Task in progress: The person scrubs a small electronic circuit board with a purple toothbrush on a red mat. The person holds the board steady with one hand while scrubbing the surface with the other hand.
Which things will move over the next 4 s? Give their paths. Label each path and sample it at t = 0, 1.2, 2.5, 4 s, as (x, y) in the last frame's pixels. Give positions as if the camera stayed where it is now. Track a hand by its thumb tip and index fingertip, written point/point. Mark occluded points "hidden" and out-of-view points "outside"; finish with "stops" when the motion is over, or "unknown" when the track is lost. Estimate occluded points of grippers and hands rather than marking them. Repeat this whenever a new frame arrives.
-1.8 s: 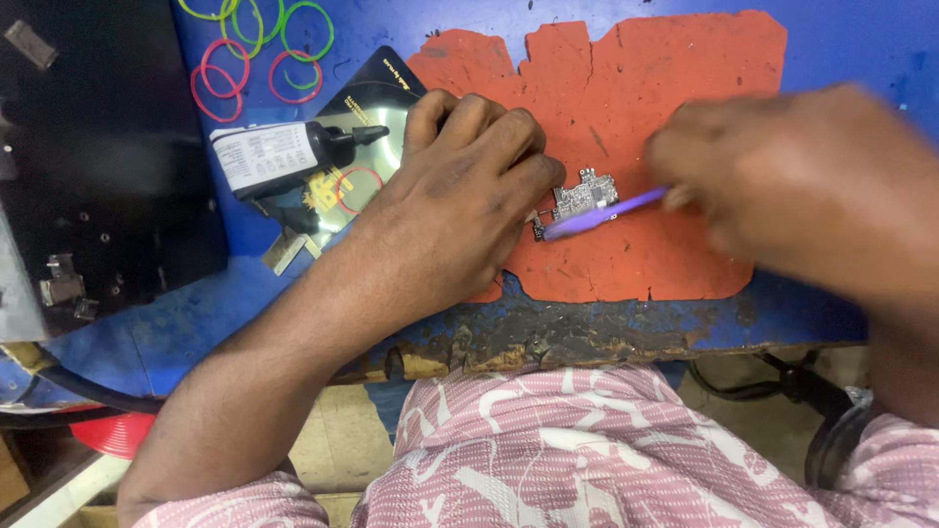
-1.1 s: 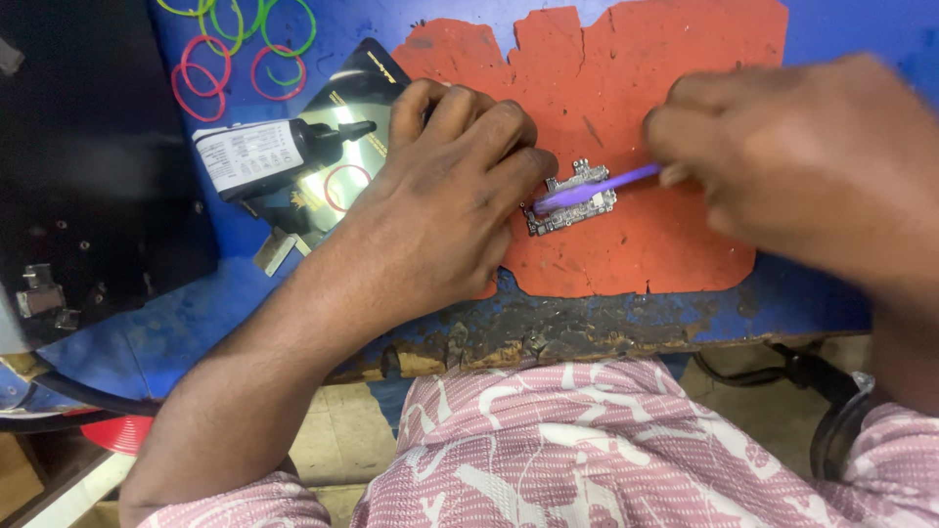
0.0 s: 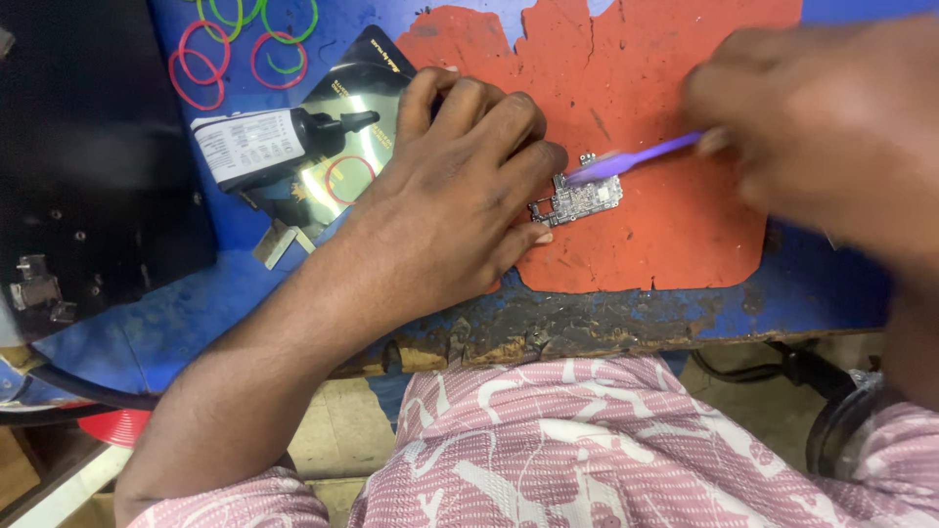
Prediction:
purple toothbrush: (668, 147) (639, 179) (668, 110) (656, 141)
small circuit board: (578, 198) (582, 202) (567, 211) (576, 227)
left hand: (539, 239)/(554, 170) (522, 223)/(556, 179) (536, 252)/(571, 158) (519, 247)/(575, 179)
right hand: (740, 158)/(715, 127) (683, 147)/(688, 128) (646, 137)/(668, 112) (659, 110)/(679, 102)

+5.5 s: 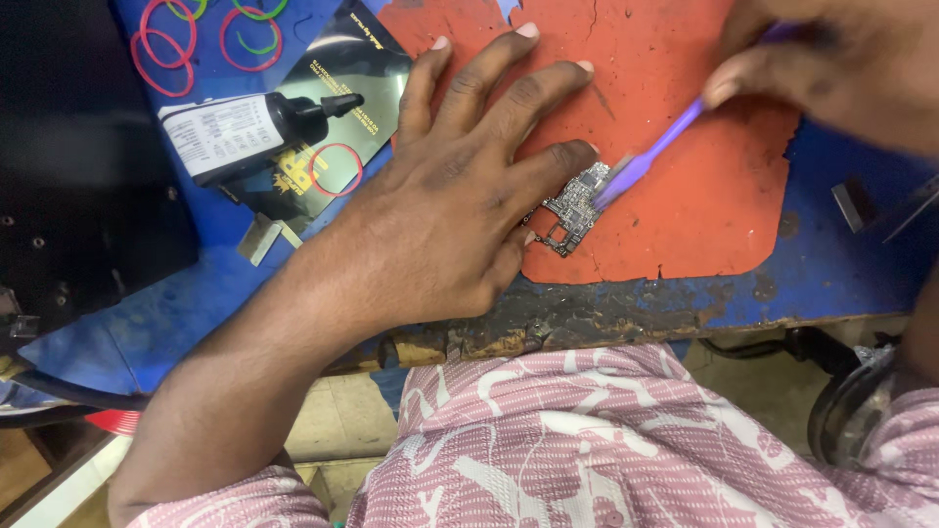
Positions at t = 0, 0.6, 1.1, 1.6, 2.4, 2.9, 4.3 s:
purple toothbrush: (681, 125) (681, 114) (637, 139) (621, 158) (658, 116) (645, 148) (642, 174)
left hand: (518, 234)/(579, 161) (515, 236)/(580, 163) (521, 225)/(582, 141) (514, 238)/(574, 150) (517, 230)/(576, 153) (518, 232)/(577, 159) (517, 237)/(576, 168)
right hand: (688, 73)/(695, 71) (670, 80)/(683, 73) (674, 111)/(701, 88) (673, 127)/(699, 100) (670, 80)/(680, 77) (671, 114)/(689, 85) (689, 142)/(701, 112)

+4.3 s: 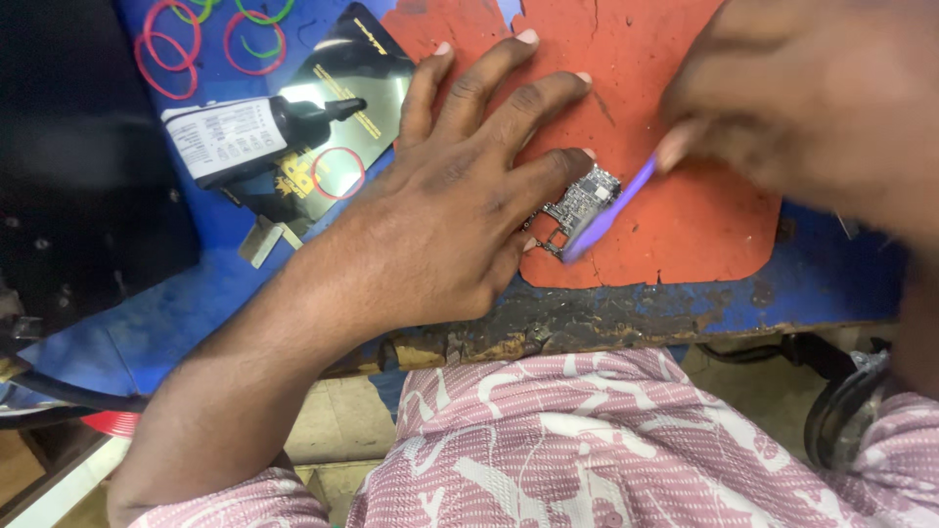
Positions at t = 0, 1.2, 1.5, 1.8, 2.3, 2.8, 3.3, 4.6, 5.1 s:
purple toothbrush: (641, 177) (626, 152) (632, 153) (633, 156) (668, 133) (640, 173) (635, 178) (633, 195) (677, 144)
left hand: (518, 239)/(577, 172) (530, 233)/(592, 140) (527, 232)/(588, 149) (518, 231)/(581, 158) (526, 235)/(581, 165) stops
right hand: (687, 147)/(700, 117) (673, 131)/(698, 101) (682, 133)/(705, 101) (682, 137)/(697, 102) (668, 107)/(686, 87) (670, 152)/(690, 111) (684, 151)/(698, 117) (680, 177)/(691, 134) (691, 83)/(696, 84)

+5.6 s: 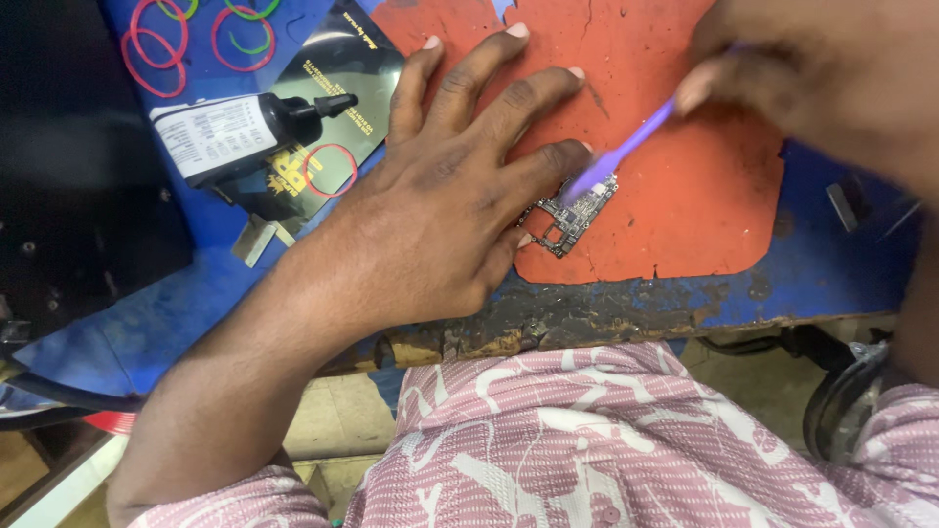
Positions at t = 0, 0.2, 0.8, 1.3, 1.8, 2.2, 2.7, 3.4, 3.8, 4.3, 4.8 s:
purple toothbrush: (647, 129) (614, 160) (619, 162) (647, 132) (664, 128) (640, 155) (670, 138) (646, 142) (617, 161) (641, 127) (660, 140)
right hand: (672, 85)/(687, 67) (668, 121)/(688, 95) (678, 119)/(694, 93) (676, 85)/(687, 71) (681, 75)/(688, 65) (683, 134)/(703, 95) (679, 91)/(689, 81) (675, 92)/(685, 75) (681, 145)/(700, 110) (676, 87)/(688, 77) (678, 91)/(683, 86)

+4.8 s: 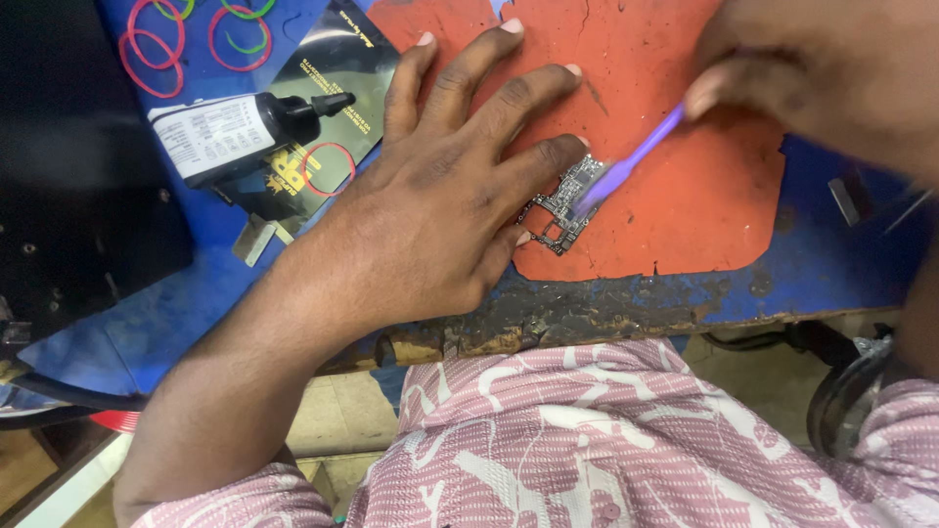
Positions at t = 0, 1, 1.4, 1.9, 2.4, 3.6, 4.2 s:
purple toothbrush: (659, 135) (710, 22) (674, 113) (599, 192) (609, 142) (661, 128) (659, 118)
left hand: (517, 230)/(572, 157) (552, 198)/(531, 187) (550, 248)/(558, 157) (511, 230)/(563, 163) (503, 204)/(563, 154) (512, 213)/(556, 158) (526, 203)/(559, 157)
right hand: (677, 86)/(682, 80) (726, 85)/(723, 80) (733, 52)/(729, 69) (661, 145)/(682, 119) (647, 102)/(656, 80) (685, 72)/(693, 79) (681, 41)/(676, 39)

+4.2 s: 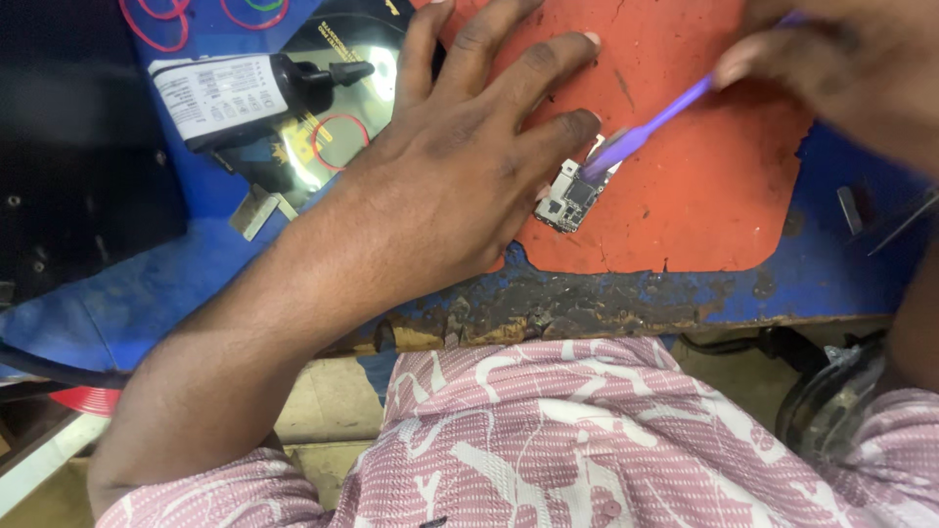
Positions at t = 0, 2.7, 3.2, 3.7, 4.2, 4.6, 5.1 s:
purple toothbrush: (676, 107) hidden (736, 55) (655, 154) (663, 121) (651, 132) (711, 67)
small circuit board: (575, 188) (595, 202) (555, 188) (566, 222) (570, 203) (583, 196) (595, 172)
left hand: (545, 183)/(582, 137) (553, 219)/(554, 195) (531, 247)/(553, 147) (524, 262)/(587, 171) (520, 240)/(589, 143) (547, 244)/(599, 150) (547, 224)/(605, 120)
right hand: (706, 30)/(699, 29) (795, 30)/(796, 30) (808, 41)/(826, 31) (699, 133)/(724, 94) (719, 95)/(758, 59) (701, 118)/(735, 77) (759, 45)/outside

